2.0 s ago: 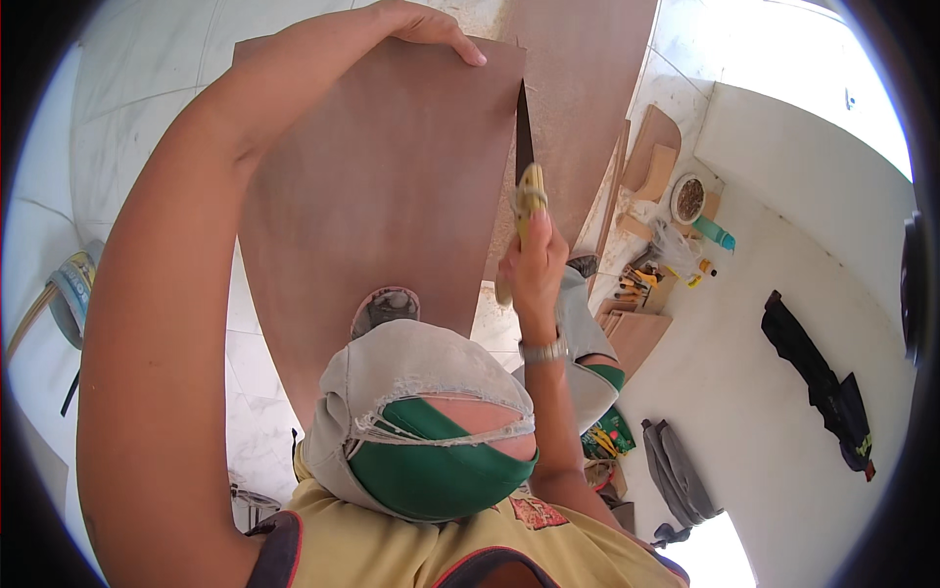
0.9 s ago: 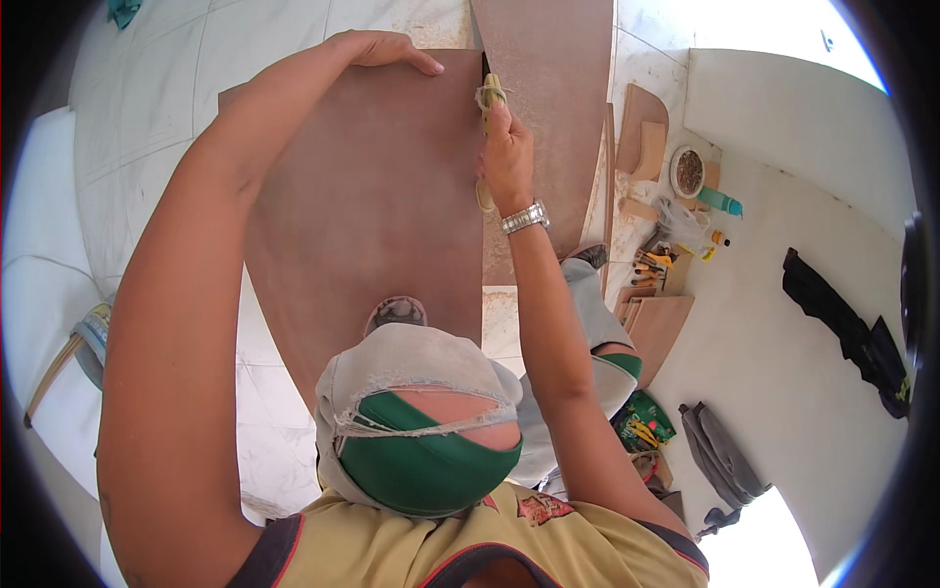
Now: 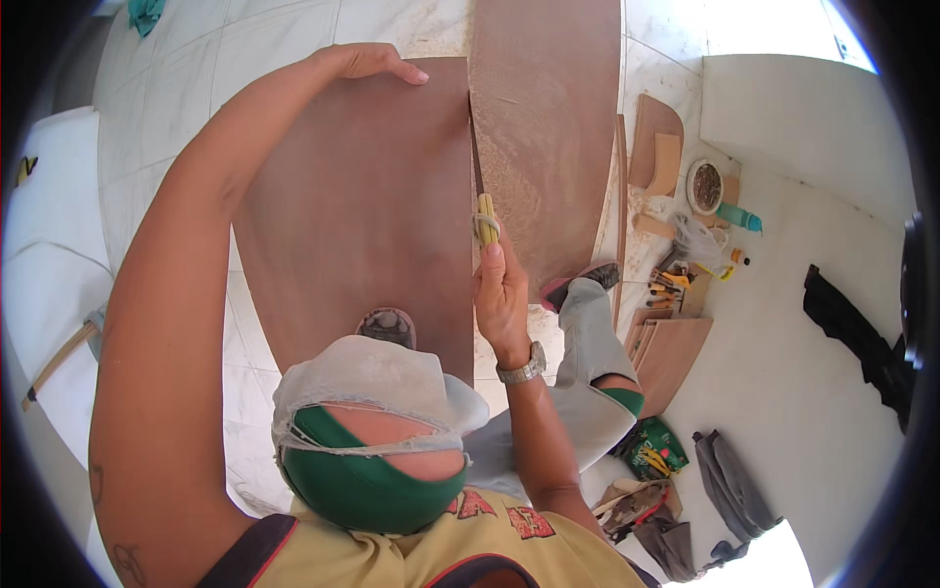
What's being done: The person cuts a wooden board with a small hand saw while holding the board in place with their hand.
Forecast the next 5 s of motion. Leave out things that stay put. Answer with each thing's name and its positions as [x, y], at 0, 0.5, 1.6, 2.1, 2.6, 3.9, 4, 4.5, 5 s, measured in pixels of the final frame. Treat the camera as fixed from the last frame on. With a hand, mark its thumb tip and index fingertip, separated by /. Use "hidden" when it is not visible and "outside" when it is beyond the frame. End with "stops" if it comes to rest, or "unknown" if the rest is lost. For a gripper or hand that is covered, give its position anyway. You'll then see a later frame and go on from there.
hand saw with yellow handle: [485, 203] [491, 130] [481, 114] [488, 127] [478, 111] [501, 250] [500, 184] [479, 128] [479, 120]
right hand: [487, 259]/[486, 232] [501, 167]/[479, 179] [501, 135]/[480, 162] [502, 163]/[483, 190] [494, 127]/[476, 154] [512, 266]/[490, 266] [513, 212]/[491, 226] [493, 160]/[473, 175] [483, 160]/[470, 154]

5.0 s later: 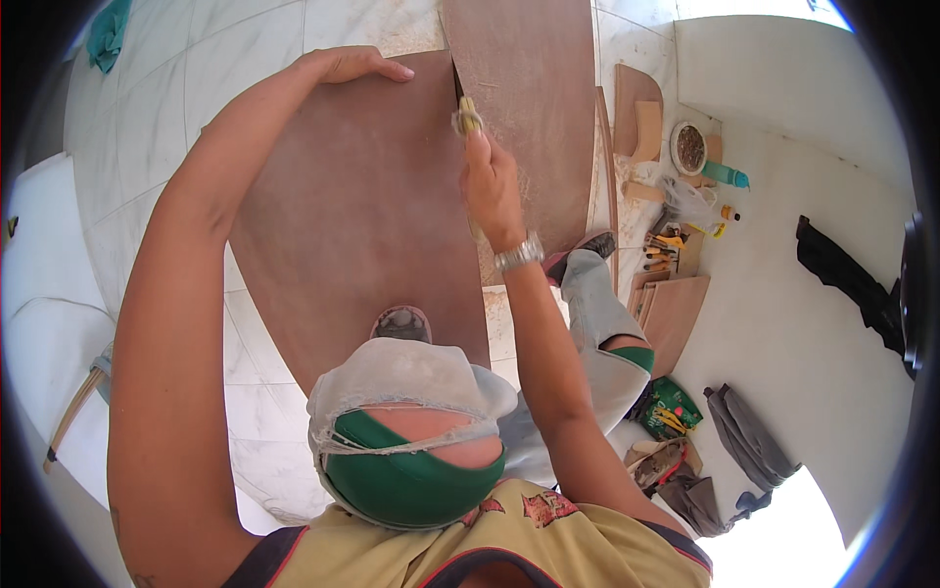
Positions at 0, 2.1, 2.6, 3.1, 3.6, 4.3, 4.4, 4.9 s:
hand saw with yellow handle: [466, 109] [479, 176] [457, 127] [458, 106] [470, 114] [502, 252] [494, 208] [491, 197]
right hand: [475, 148]/[460, 143] [498, 204]/[478, 221] [467, 164]/[459, 151] [463, 139]/[461, 125] [486, 147]/[474, 179] [518, 260]/[500, 283] [514, 227]/[496, 253] [507, 223]/[486, 230]

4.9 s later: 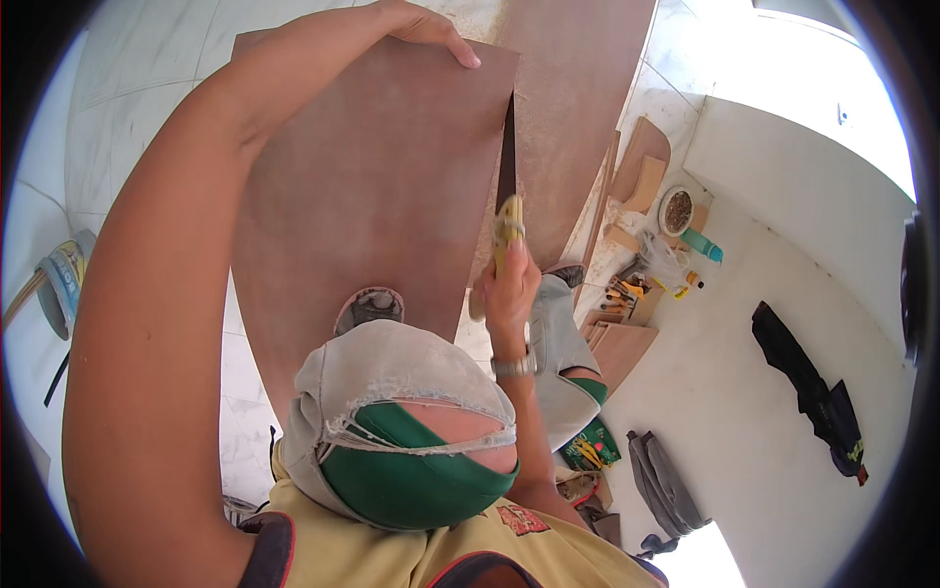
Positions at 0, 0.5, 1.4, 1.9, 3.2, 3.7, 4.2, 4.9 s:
hand saw with yellow handle: [510, 207] [499, 173] [486, 237] [481, 225] [520, 154] [519, 130] [524, 127] [513, 243]
left hand: [477, 74]/[446, 72] [463, 67]/[441, 66] [442, 51]/[411, 47] [448, 57]/[412, 62] [482, 74]/[451, 67] [485, 73]/[447, 64] [487, 73]/[448, 66] [478, 68]/[442, 60]
right hand: [520, 237]/[492, 237] [499, 206]/[488, 197] [481, 279]/[488, 247] [477, 273]/[485, 241] [530, 180]/[504, 197] [532, 163]/[508, 183] [536, 159]/[506, 181] [527, 257]/[497, 258]

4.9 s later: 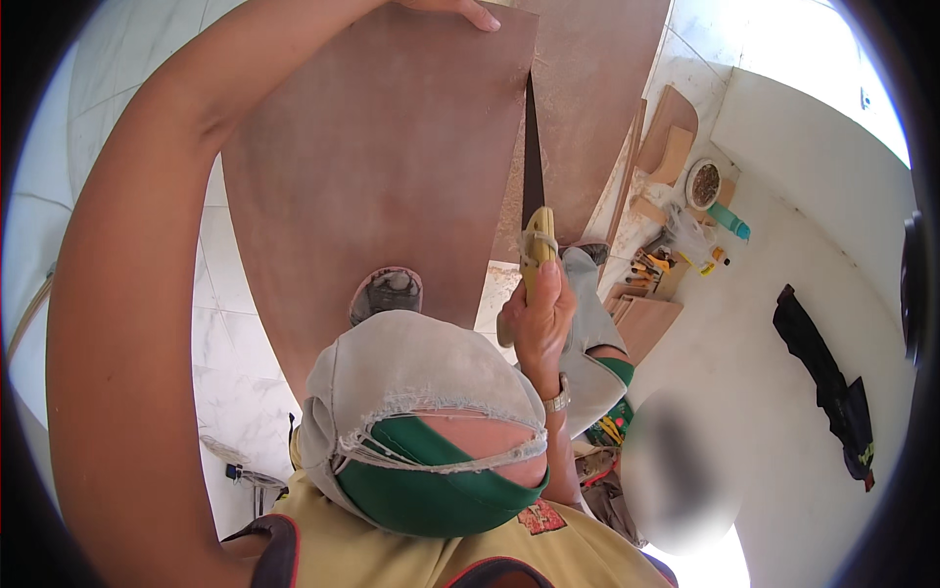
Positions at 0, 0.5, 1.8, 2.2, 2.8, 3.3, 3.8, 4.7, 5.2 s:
hand saw with yellow handle: [538, 219] [551, 75] [537, 216] [535, 183] [542, 224] [533, 97] [533, 110] [539, 80] [540, 65]
left hand: [492, 32]/[453, 27] [502, 36]/[462, 33] outside [457, 6]/[437, 3] outside outside [471, 3]/[452, 0] outside/[457, 1] outside/[458, 1]
right hand: [552, 235]/[521, 234] [563, 99]/[533, 126] [552, 237]/[520, 241] [541, 211]/[511, 216] [553, 235]/[524, 256] [549, 131]/[521, 155] [546, 145]/[520, 167] [553, 120]/[527, 147] [556, 83]/[529, 109]

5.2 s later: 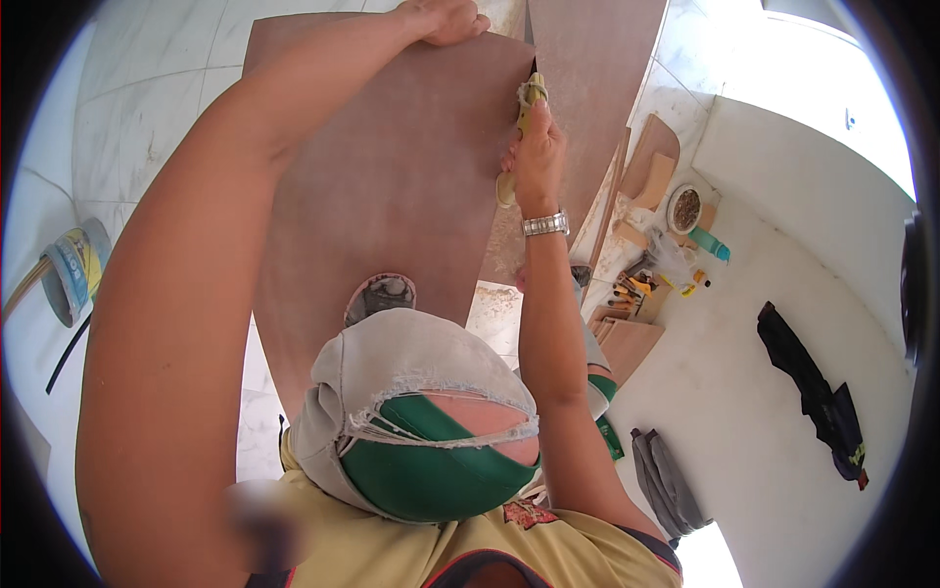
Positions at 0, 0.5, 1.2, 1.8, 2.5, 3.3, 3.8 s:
hand saw with yellow handle: [532, 91] [523, 140] [518, 150] [521, 238] [532, 105] [527, 248] [517, 251]
right hand: [545, 109]/[519, 132] [542, 173]/[515, 195] [531, 180]/[502, 190] [534, 258]/[502, 261] [539, 142]/[512, 165] [538, 272]/[507, 264] [528, 278]/[501, 262]

